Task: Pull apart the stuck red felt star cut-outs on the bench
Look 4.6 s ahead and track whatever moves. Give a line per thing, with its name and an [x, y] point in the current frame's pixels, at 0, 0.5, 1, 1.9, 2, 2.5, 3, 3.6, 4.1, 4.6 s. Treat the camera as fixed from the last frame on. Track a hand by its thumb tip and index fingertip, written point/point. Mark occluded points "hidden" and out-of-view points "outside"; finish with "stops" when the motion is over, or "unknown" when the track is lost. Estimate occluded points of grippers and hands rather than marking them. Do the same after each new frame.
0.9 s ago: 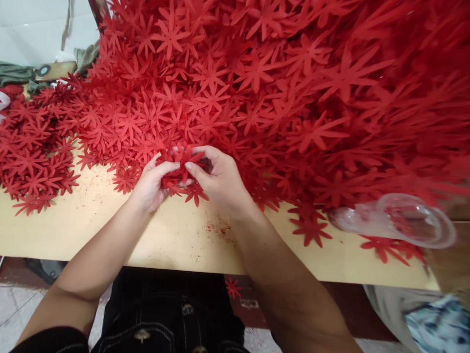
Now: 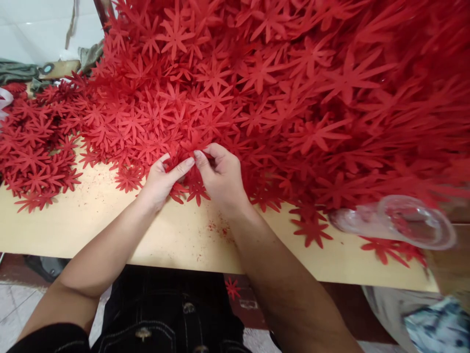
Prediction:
stack of red felt stars: [185, 160] [186, 161] [190, 160] [187, 161] [185, 163] [189, 161] [184, 164] [187, 163] [181, 171] [179, 167]
red felt star cut-out: hidden hidden hidden hidden hidden hidden hidden [202, 154] [224, 150] hidden
left hand: [197, 159]/[189, 156] [199, 162]/[195, 157] [198, 166]/[188, 158] [197, 162]/[193, 159] [198, 165]/[194, 163] [195, 162]/[194, 158] [195, 161]/[191, 163] [192, 156]/[183, 172] [184, 151]/[186, 156] [195, 164]/[186, 157]
right hand: [193, 151]/[197, 165] [199, 150]/[202, 163] [220, 138]/[222, 142] [201, 150]/[201, 166] [204, 144]/[205, 166] [226, 142]/[225, 123] [224, 142]/[219, 138] [192, 161]/[196, 165] [238, 137]/[234, 134] [186, 167]/[189, 156]

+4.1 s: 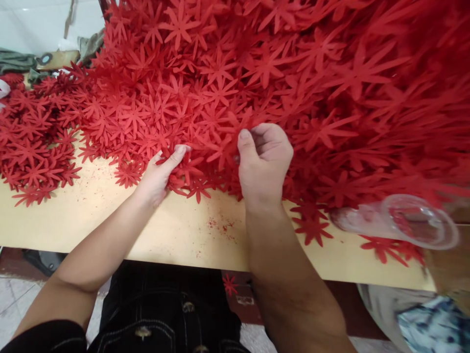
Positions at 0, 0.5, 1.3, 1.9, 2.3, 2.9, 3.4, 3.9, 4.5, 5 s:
stack of red felt stars: [182, 167] [181, 162] [180, 158] [176, 165] [173, 166] [184, 159] [184, 154] [184, 154] [182, 155] [169, 150]
red felt star cut-out: hidden hidden [201, 144] [249, 123] hidden hidden hidden hidden hidden hidden
left hand: [185, 145]/[187, 151] [197, 160]/[188, 153] [196, 160]/[188, 151] [187, 142]/[193, 148] [149, 130]/[183, 142] [174, 135]/[190, 141] [183, 147]/[173, 146] [192, 154]/[178, 147] [185, 149]/[173, 149] [177, 145]/[162, 146]
right hand: [241, 132]/[238, 129] [188, 162]/[190, 151] [203, 150]/[197, 161] [247, 129]/[253, 132] [169, 188]/[176, 166] [197, 151]/[210, 171] [206, 149]/[210, 149] [185, 165]/[188, 156] [200, 149]/[205, 162] [213, 146]/[223, 145]

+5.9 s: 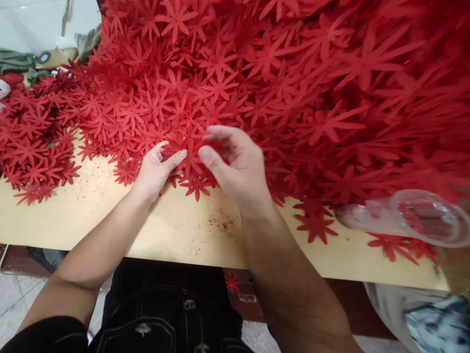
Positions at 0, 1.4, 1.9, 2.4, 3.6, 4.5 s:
stack of red felt stars: [181, 151] [182, 155] [194, 145] [193, 154] [181, 151] [187, 153]
left hand: [194, 152]/[182, 149] [177, 140]/[187, 147] [194, 153]/[186, 152] [202, 160]/[189, 155] [180, 144]/[173, 148] [196, 151]/[182, 162]

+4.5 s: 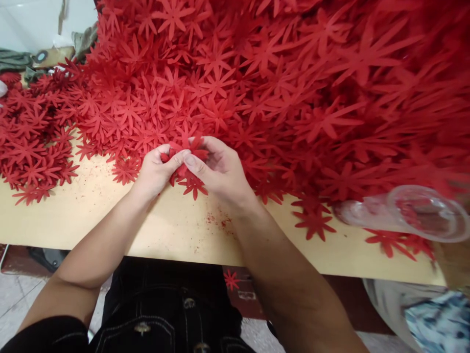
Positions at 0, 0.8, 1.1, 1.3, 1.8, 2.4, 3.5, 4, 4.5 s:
stack of red felt stars: [185, 151] [185, 151] [178, 153] [170, 153] [171, 150] [174, 146] [198, 144] [180, 159] [182, 155]
red felt star cut-out: hidden [205, 138] [217, 130] [234, 123] [226, 122] [234, 108] hidden hidden hidden
left hand: [194, 149]/[180, 160] [199, 155]/[184, 159] [195, 154]/[182, 158] [189, 148]/[177, 153] [189, 150]/[186, 144] [182, 140]/[180, 144] [200, 159]/[194, 161] [186, 149]/[181, 157] [193, 149]/[179, 154]
right hand: [181, 159]/[183, 149] [202, 138]/[203, 157] [214, 132]/[212, 138] [231, 126]/[229, 134] [231, 124]/[236, 157] [230, 127]/[243, 112] [212, 138]/[215, 136] [216, 133]/[217, 138] [218, 132]/[220, 137]

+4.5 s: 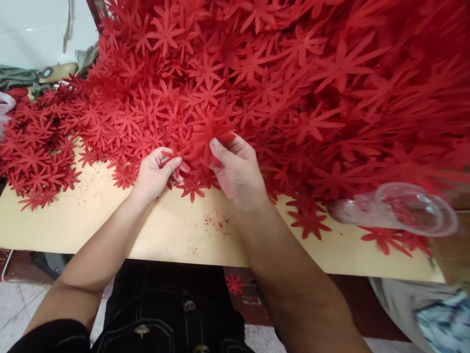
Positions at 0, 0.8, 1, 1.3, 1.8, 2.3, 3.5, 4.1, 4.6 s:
stack of red felt stars: [178, 160] [194, 132] [193, 134] [184, 138] [186, 145] [168, 141] hidden hidden hidden
left hand: [188, 154]/[176, 159] [201, 123]/[184, 128] [194, 124]/[174, 133] [191, 127]/[181, 140] [186, 133]/[176, 138] [169, 133]/[160, 121] [184, 171]/[180, 181] [195, 157]/[178, 173] [82, 148]/[75, 143]
right hand: [210, 138]/[213, 142] [212, 132]/[215, 132] [208, 136]/[213, 127] [213, 129]/[205, 139] [197, 149]/[199, 134] [201, 152]/[204, 131] [176, 177]/[177, 168] [213, 147]/[223, 149] [216, 147]/[215, 137]

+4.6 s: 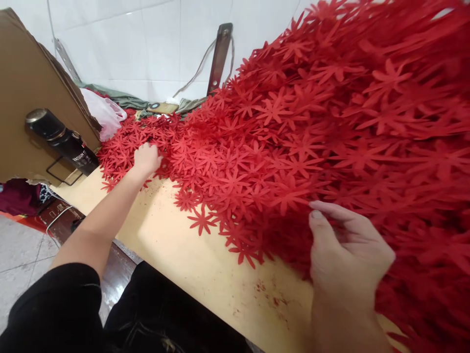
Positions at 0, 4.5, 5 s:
small clump of red felt stars: [149, 152] [263, 216] [261, 214]
left hand: [163, 158]/[158, 151] [267, 203]/[280, 208] [262, 203]/[278, 207]

